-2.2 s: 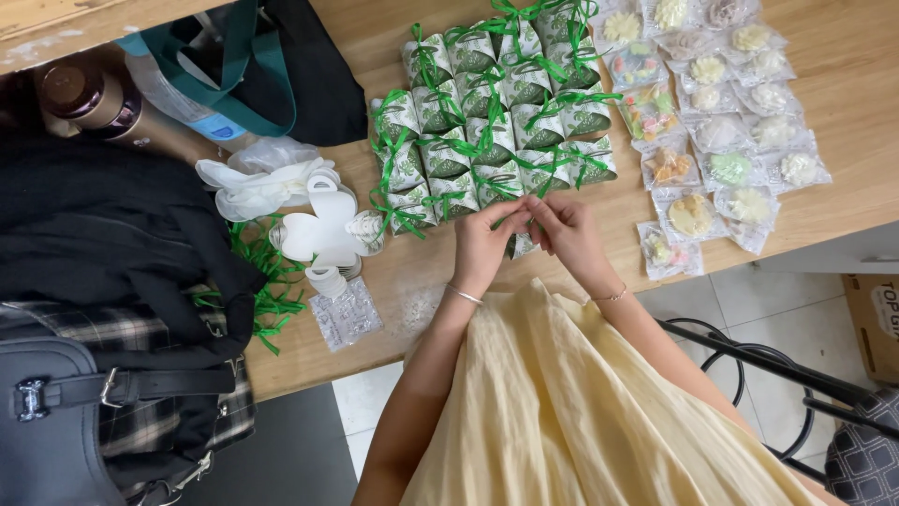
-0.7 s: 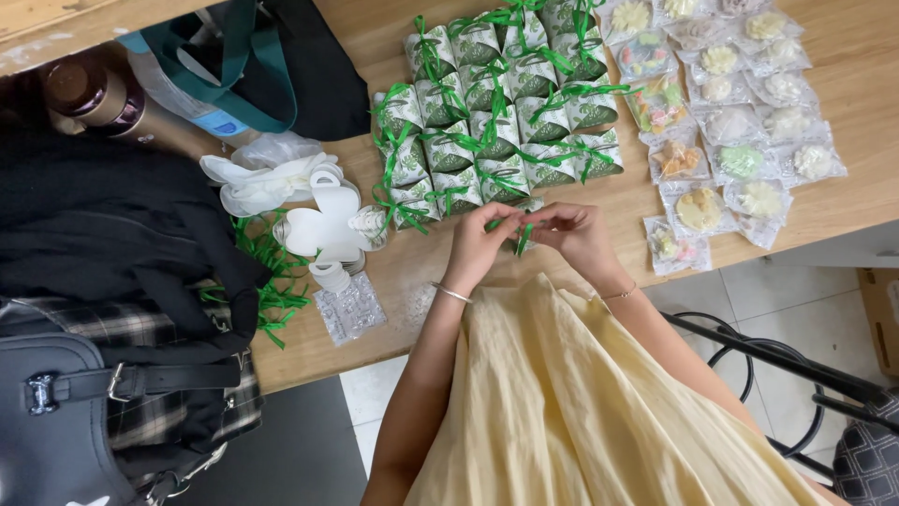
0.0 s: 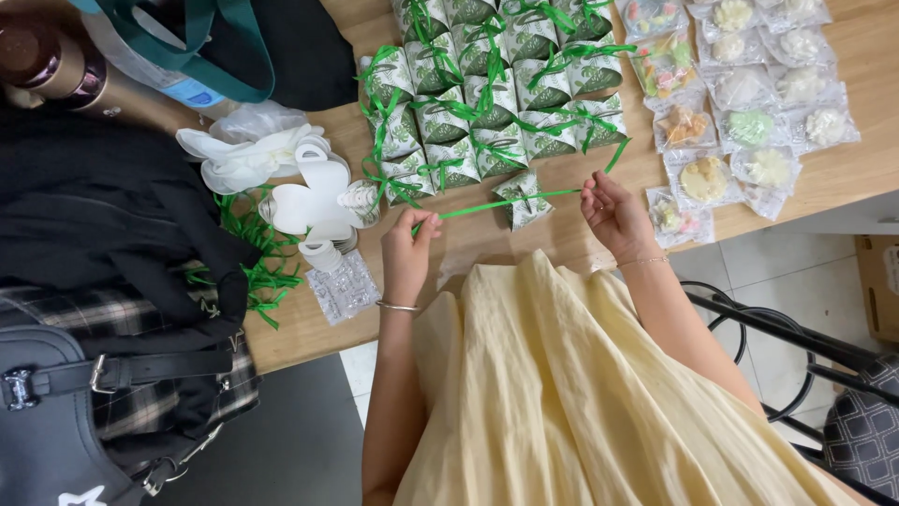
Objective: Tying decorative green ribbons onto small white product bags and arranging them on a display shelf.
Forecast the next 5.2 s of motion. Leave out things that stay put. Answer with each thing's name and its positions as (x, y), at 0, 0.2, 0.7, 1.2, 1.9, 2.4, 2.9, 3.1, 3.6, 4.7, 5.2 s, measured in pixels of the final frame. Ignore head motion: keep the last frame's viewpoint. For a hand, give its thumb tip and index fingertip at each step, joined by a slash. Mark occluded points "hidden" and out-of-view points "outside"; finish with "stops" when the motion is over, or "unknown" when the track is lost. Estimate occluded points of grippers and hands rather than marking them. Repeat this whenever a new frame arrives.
green and white gift box: (523, 200) (522, 208) (513, 209) (519, 223) (529, 216) (526, 221) (527, 223) (528, 225) (532, 225) (531, 214) (528, 214)
green satin ribbon: (517, 200) (516, 204) (512, 205) (515, 223) (533, 193) (527, 197) (526, 205) (525, 208) (531, 212) (527, 205) (529, 203)
left hand: (435, 216)/(432, 219) (436, 218)/(431, 224) (498, 220)/(486, 186) (489, 241)/(485, 249) (525, 200)/(525, 191) (523, 198)/(518, 192) (526, 207)/(530, 188) (527, 203)/(524, 198) (531, 202)/(522, 205) (521, 196)/(512, 197) (518, 199)/(511, 202)
right hand: (602, 174)/(597, 177) (604, 174)/(601, 176) (543, 211)/(540, 187) (550, 223)/(560, 225) (544, 190)/(539, 187) (530, 202)/(524, 192) (531, 205)/(526, 205) (532, 199)/(527, 200) (537, 191)/(539, 185) (544, 211)/(546, 187) (543, 203)/(545, 198)

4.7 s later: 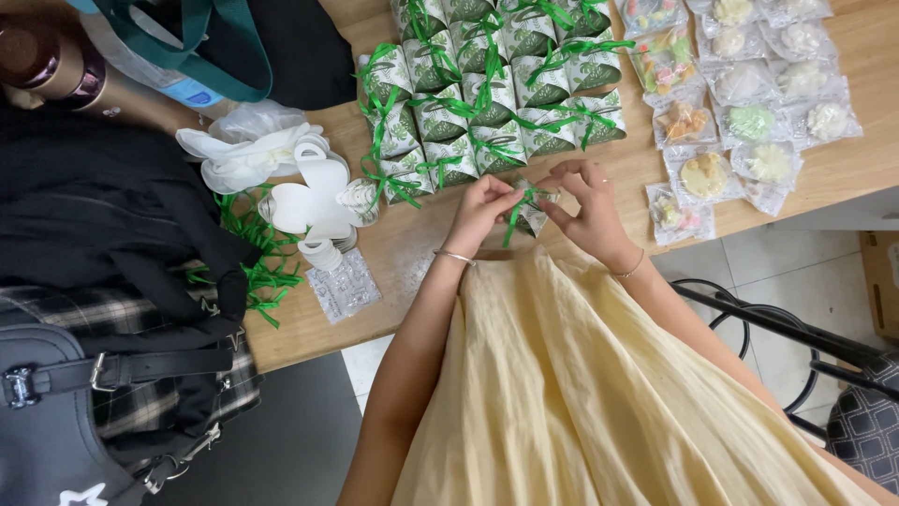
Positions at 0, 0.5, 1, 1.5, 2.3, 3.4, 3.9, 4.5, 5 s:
green and white gift box: (528, 209) (525, 210) (518, 207) (516, 210) (515, 210) (481, 253) outside outside outside
green satin ribbon: (524, 201) (526, 199) (521, 205) (524, 201) (517, 203) (464, 232) outside outside outside
left hand: (518, 192)/(510, 194) (515, 195)/(509, 198) (491, 210)/(484, 213) (491, 201)/(481, 207) (482, 261)/(479, 255) (488, 274)/(482, 277) outside outside outside
right hand: (541, 206)/(542, 183) (540, 198)/(542, 193) (561, 199)/(559, 195) (564, 198)/(560, 198) (524, 236)/(532, 177) (503, 267)/(490, 230) outside outside outside

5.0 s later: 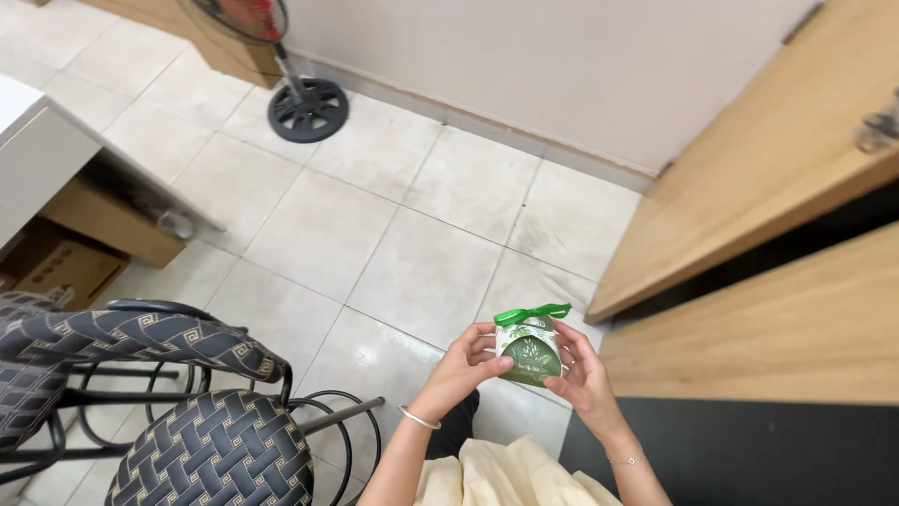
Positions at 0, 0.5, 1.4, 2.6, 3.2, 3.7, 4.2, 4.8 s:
green and white gift box: (528, 350) (398, 146) outside outside outside outside outside outside
green satin ribbon: (531, 313) (387, 117) outside outside outside outside outside outside
left hand: (509, 360)/(502, 325) (382, 150)/(379, 151) outside outside outside outside outside outside
right hand: (544, 379)/(552, 321) (418, 144)/(417, 129) outside outside outside outside outside outside

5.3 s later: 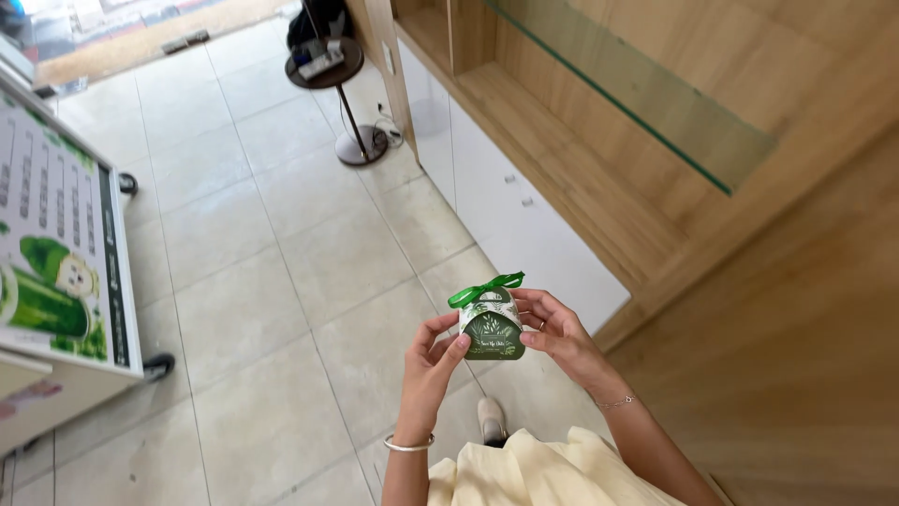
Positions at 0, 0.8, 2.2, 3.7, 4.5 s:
green and white gift box: (490, 326) (429, 58) outside outside hidden
green satin ribbon: (487, 288) (435, 30) outside outside hidden
left hand: (464, 336)/(459, 314) (410, 62)/(415, 54) outside (463, 103)/(480, 106) (528, 317)/(549, 334)
right hand: (523, 335)/(508, 294) (447, 75)/(456, 47) outside (440, 178)/(447, 186) (482, 358)/(488, 369)

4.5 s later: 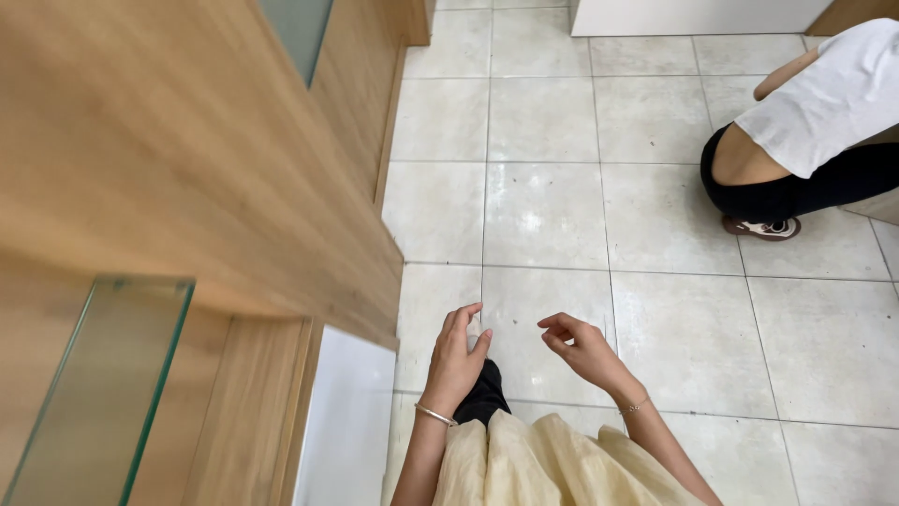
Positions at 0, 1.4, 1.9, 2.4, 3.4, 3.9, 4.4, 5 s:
left hand: (487, 331)/(477, 306) outside outside outside outside outside outside outside
right hand: (544, 338)/(541, 329) outside outside outside outside outside outside outside

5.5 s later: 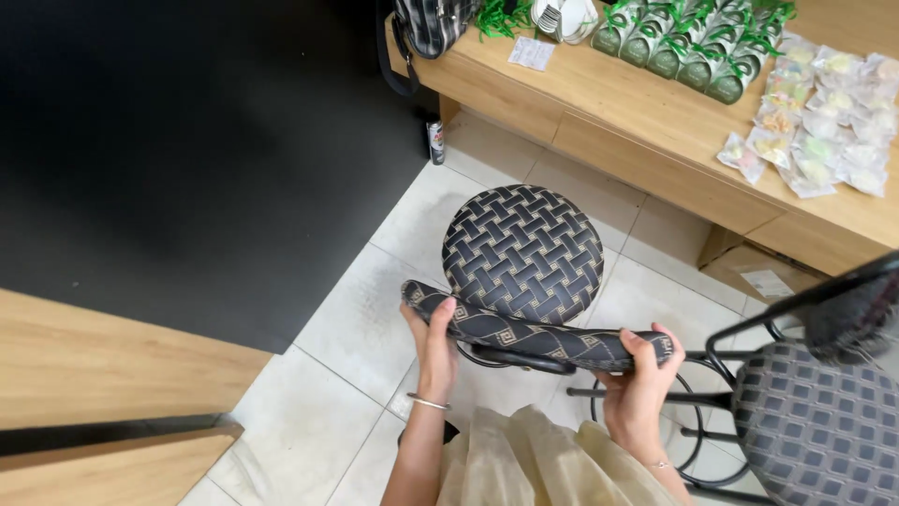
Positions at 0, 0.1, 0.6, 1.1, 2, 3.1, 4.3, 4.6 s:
black bar stool with basket-weave pattern: (523, 256) (510, 244) (387, 185) (349, 176) stops
green and white gift box with bow: (610, 35) (610, 35) (610, 35) (610, 35) (610, 35) (615, 26) (646, 21) (610, 48)
left hand: (449, 301)/(414, 285) (427, 287)/(396, 273) (245, 192)/(241, 186) (173, 170)/(184, 170) (520, 128)/(524, 106) (619, 20)/(626, 7) outside (634, 1)/outside
right hand: (634, 336)/(659, 324) (607, 317)/(634, 306) (388, 202)/(431, 199) (322, 204)/(364, 198) (615, 127)/(607, 118) (634, 43)/(630, 42) outside/(636, 1) (626, 14)/(604, 14)

